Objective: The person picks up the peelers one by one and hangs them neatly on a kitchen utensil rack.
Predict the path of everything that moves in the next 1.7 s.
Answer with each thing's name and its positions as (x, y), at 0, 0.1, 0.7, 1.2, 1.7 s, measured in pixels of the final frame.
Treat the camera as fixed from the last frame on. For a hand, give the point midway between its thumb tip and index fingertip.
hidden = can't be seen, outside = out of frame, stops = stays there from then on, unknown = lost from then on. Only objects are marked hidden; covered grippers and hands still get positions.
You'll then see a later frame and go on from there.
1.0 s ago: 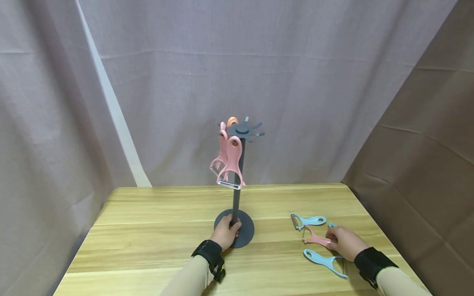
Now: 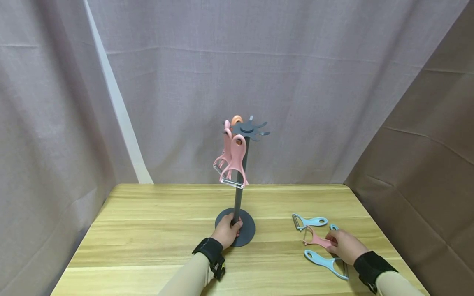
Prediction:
pink peeler: (318, 240) (318, 240) (319, 241) (313, 213) (307, 197)
right hand: (333, 243) (333, 244) (334, 244) (328, 218) (324, 189)

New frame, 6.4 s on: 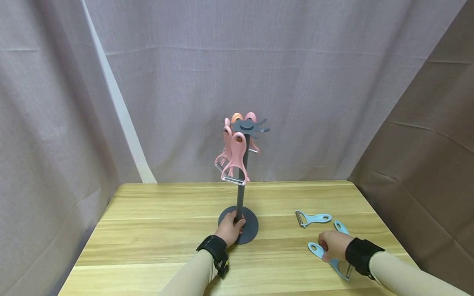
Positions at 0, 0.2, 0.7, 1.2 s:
light blue peeler: (330, 260) (330, 259) (325, 257) (307, 216)
right hand: (331, 253) (330, 252) (325, 249) (309, 208)

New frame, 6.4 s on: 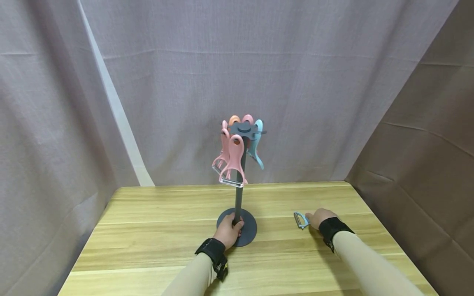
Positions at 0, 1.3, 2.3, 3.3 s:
light blue peeler: (307, 220) (308, 219) (306, 196) (280, 157)
right hand: (319, 220) (317, 219) (313, 191) (288, 153)

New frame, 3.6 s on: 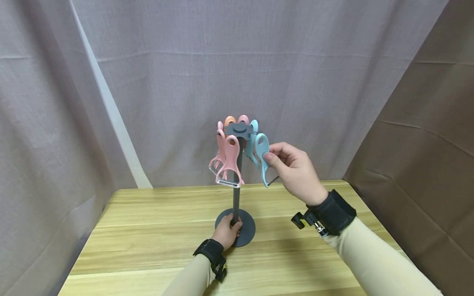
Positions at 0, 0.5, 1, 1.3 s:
light blue peeler: (264, 160) (258, 161) stops
right hand: (273, 155) (266, 156) stops

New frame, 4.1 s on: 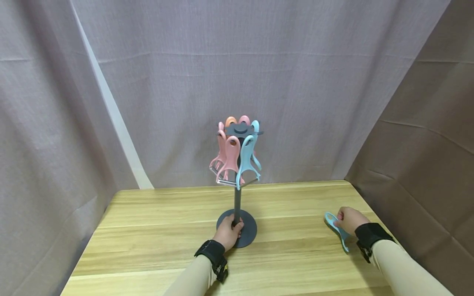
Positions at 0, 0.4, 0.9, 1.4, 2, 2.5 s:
light blue peeler: (339, 231) (315, 192) (289, 155) (274, 153) (268, 154) (266, 153)
right hand: (344, 220) (322, 182) (300, 146) (283, 140) (276, 141) (274, 141)

